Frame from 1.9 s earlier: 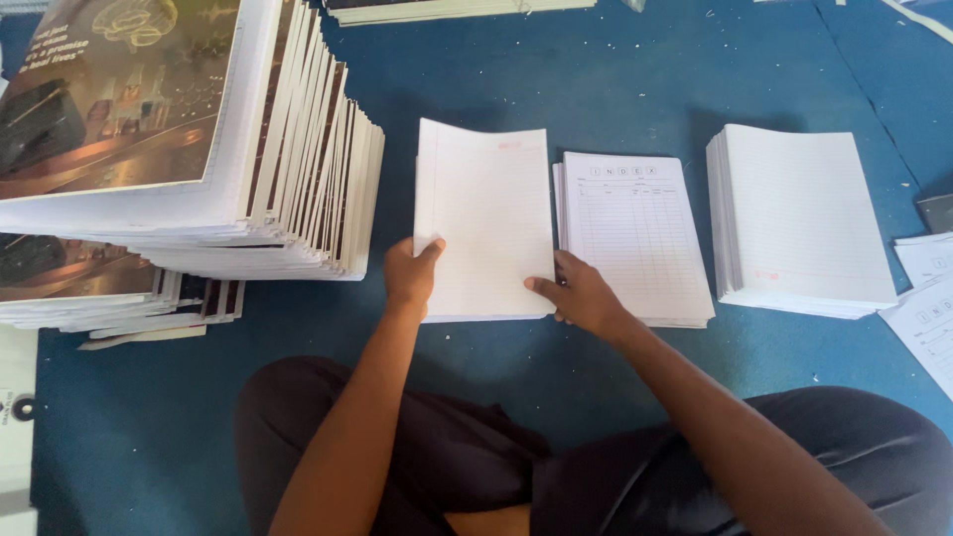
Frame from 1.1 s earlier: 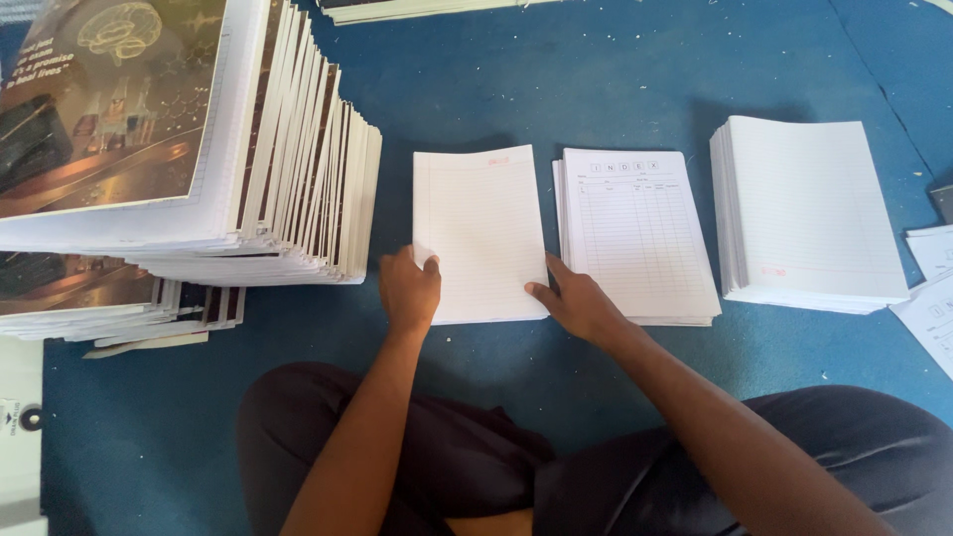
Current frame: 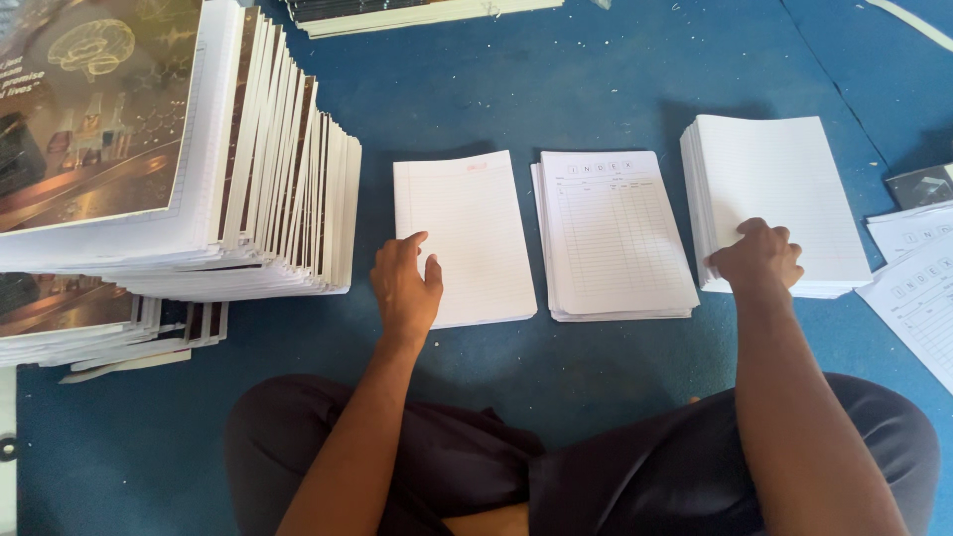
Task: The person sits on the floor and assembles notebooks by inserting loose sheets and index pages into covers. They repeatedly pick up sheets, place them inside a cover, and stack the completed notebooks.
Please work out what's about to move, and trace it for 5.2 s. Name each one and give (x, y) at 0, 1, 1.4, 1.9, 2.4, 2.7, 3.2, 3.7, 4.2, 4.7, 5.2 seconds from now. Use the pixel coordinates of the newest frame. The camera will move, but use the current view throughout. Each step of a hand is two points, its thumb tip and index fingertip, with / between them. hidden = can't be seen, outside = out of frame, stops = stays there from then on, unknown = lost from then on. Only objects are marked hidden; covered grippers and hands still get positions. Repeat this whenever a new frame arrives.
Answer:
folded bundle of lined sheets: (779, 198) (725, 133) (613, 147) (567, 166) (555, 184) (567, 141) (482, 145) (451, 229) (456, 243) stops
left hand: (433, 260)/(424, 235) (436, 256)/(428, 231) (456, 236)/(450, 205) (531, 179)/(527, 109) (513, 182)/(504, 170) (481, 169)/(471, 156) (399, 186)/(405, 179) (407, 242)/(411, 248) (416, 256)/(409, 248) (419, 267)/(398, 256) (444, 264)/(451, 252)
right hand: (709, 268)/(741, 235) (766, 178)/(767, 166) (701, 168)/(694, 159) (668, 178)/(665, 166) (629, 185)/(690, 119) (588, 197)/(688, 153) (519, 248)/(522, 230) (504, 274)/(518, 279) (502, 279)/(518, 251) (506, 288)/(530, 262) (696, 226)/(724, 212)

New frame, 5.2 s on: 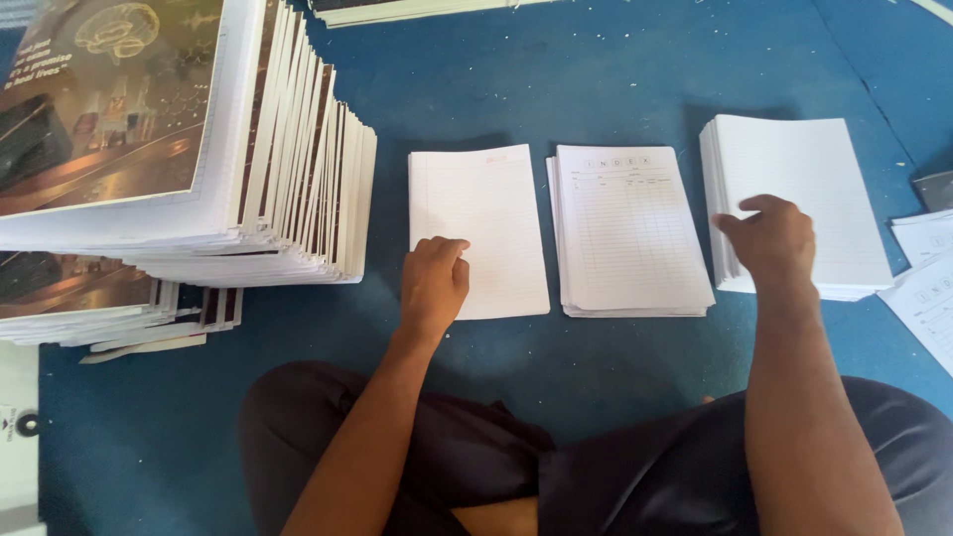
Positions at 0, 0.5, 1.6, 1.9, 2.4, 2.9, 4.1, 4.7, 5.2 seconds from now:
folded bundle of lined sheets: (797, 199) (797, 199) (694, 126) (657, 132) (638, 171) (644, 106) (474, 229) (477, 232) (482, 233)
left hand: (460, 256)/(466, 243) (464, 263)/(470, 248) (468, 245)/(475, 228) (507, 194)/(518, 146) (603, 165)/(605, 149) (557, 147)/(545, 146) (436, 230)/(423, 227) (436, 244)/(420, 233) (439, 241)/(403, 221)
right hand: (716, 221)/(745, 208) (727, 259)/(766, 235) (779, 165)/(777, 143) (768, 151)/(765, 132) (739, 165)/(751, 144) (656, 160)/(753, 130) (511, 271)/(544, 265) (518, 270)/(540, 243) (530, 260)/(554, 239)

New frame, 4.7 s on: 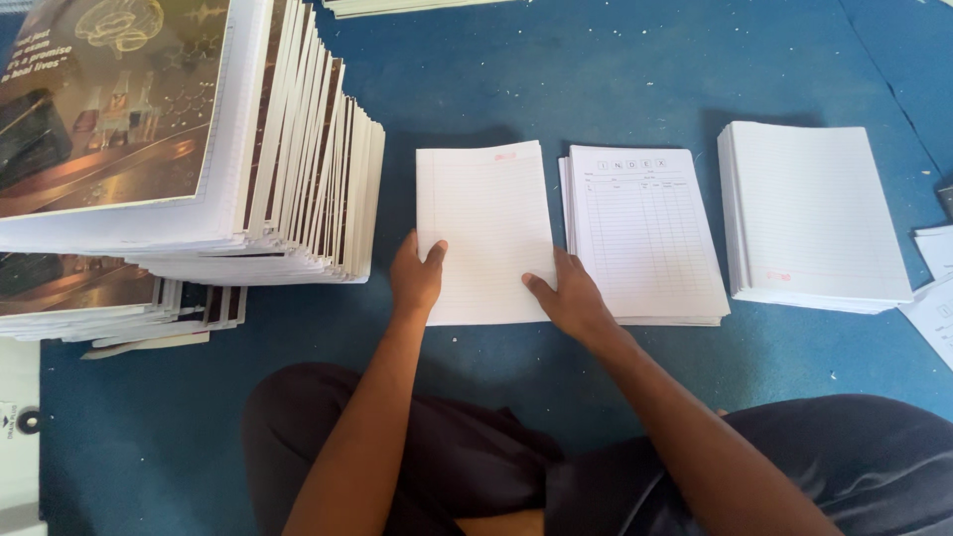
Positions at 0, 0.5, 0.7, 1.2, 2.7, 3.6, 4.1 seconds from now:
folded bundle of lined sheets: (815, 210) (815, 210) (815, 210) (815, 210) (687, 136) (697, 158) (643, 106)
left hand: (444, 245)/(427, 233) (447, 243)/(410, 222) (470, 243)/(453, 217) (493, 260)/(487, 233) (501, 247)/(500, 215) (580, 184)/(578, 169) (520, 182)/(512, 160)
right hand: (527, 274)/(550, 247) (539, 265)/(563, 243) (592, 239)/(609, 220) (736, 263)/(776, 241) (778, 177)/(775, 165) (735, 186)/(927, 119) (607, 233)/(628, 181)

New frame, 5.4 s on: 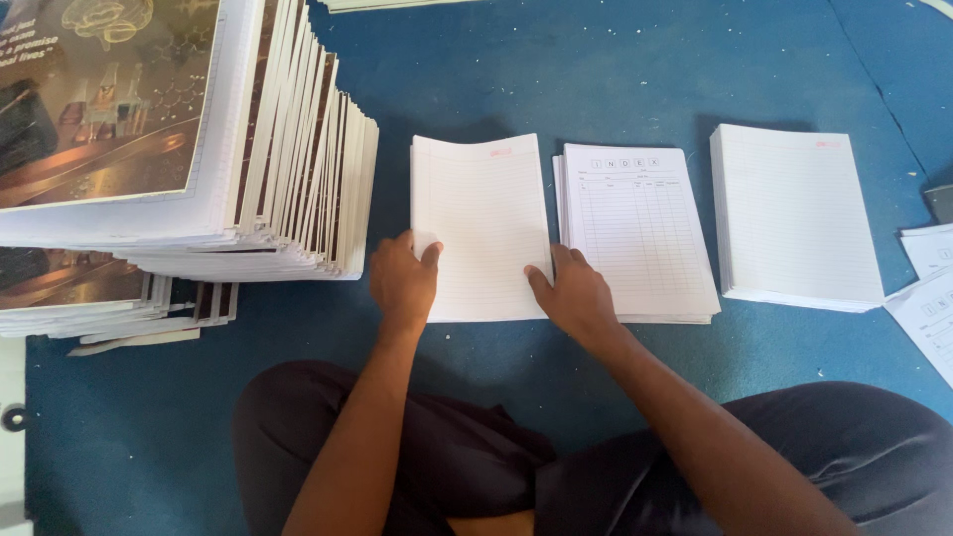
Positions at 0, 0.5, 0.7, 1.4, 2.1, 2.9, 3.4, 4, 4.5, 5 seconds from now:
folded bundle of lined sheets: (798, 213) (798, 213) (798, 213) (798, 213) (800, 204) (773, 143) (663, 124) (574, 141) (527, 164) (485, 220)
left hand: (438, 246)/(419, 241) (441, 250)/(422, 245) (438, 242)/(401, 232) (456, 257)/(439, 230) (454, 258)/(436, 231) (547, 237)/(533, 238) (719, 156)/(641, 138) (575, 165)/(572, 152) (469, 188)/(479, 167) (434, 241)/(421, 225)
right hand: (530, 268)/(556, 252) (537, 263)/(555, 259) (582, 234)/(597, 219) (818, 244)/(855, 257) (852, 232)/(865, 254) (826, 169)/(827, 167) (709, 190)/(707, 175) (621, 232)/(627, 195) (578, 231)/(575, 226) (524, 260)/(538, 262)

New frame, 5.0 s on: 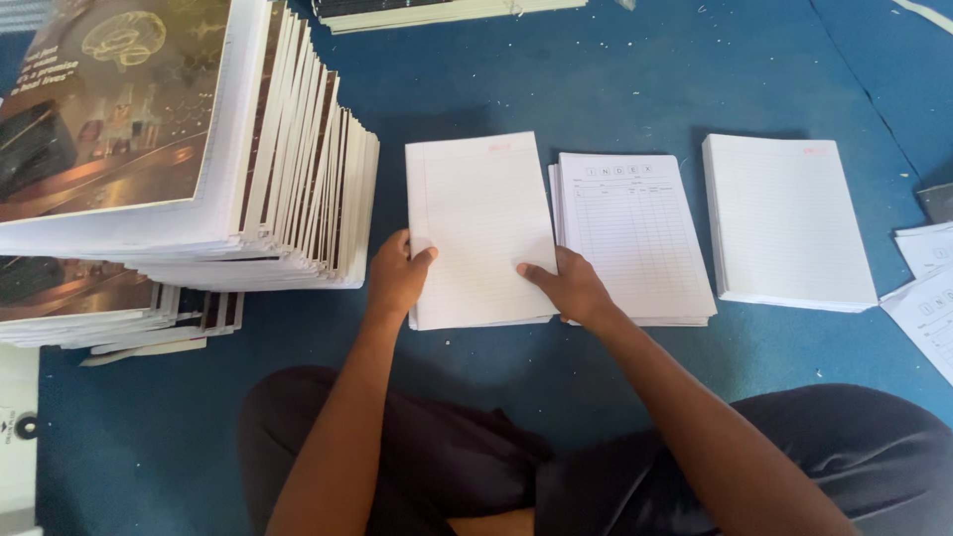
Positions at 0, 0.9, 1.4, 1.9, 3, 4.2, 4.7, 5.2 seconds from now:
folded bundle of lined sheets: (788, 219) (788, 219) (788, 219) (788, 219) (782, 214) (659, 153) (602, 122) (584, 145)
left hand: (432, 250)/(419, 235) (439, 254)/(404, 238) (435, 250)/(400, 233) (440, 255)/(421, 241) (425, 249)/(395, 228) (658, 187)/(634, 177) (639, 156)/(619, 173) (570, 149)/(581, 134)
right hand: (520, 267)/(534, 269) (520, 279)/(549, 246) (595, 231)/(605, 216) (758, 227)/(766, 232) (833, 241)/(842, 259) (714, 191)/(714, 184) (646, 223)/(656, 191) (647, 188)/(641, 199)

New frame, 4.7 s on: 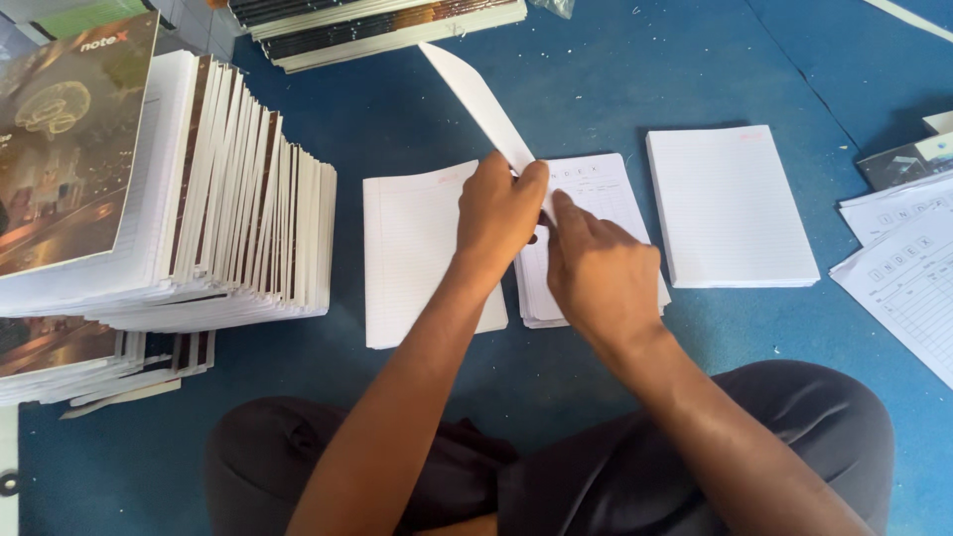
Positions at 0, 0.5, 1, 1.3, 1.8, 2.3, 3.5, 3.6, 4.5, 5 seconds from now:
folded bundle of lined sheets: (499, 134) (496, 156) (436, 204) (421, 237) (424, 257) (432, 250) stops
folded bundle of lined sheets: (728, 204) (728, 204) (728, 204) (728, 204) (728, 204) (728, 204) (728, 204) (728, 204) (724, 201) (725, 160)
left hand: (542, 162)/(532, 179) (470, 164)/(486, 146) (385, 238)/(394, 223) (376, 268)/(362, 247) (379, 274)/(355, 251) (396, 276)/(379, 248) (422, 281)/(420, 254) stops
right hand: (551, 225)/(557, 194) (560, 190)/(570, 199) (487, 245)/(503, 235) (461, 271)/(486, 252) (462, 291)/(496, 255) (463, 289)/(492, 256) (698, 195)/(723, 190) (723, 204)/(750, 200) (770, 235)/(797, 245) (786, 170)/(794, 169)

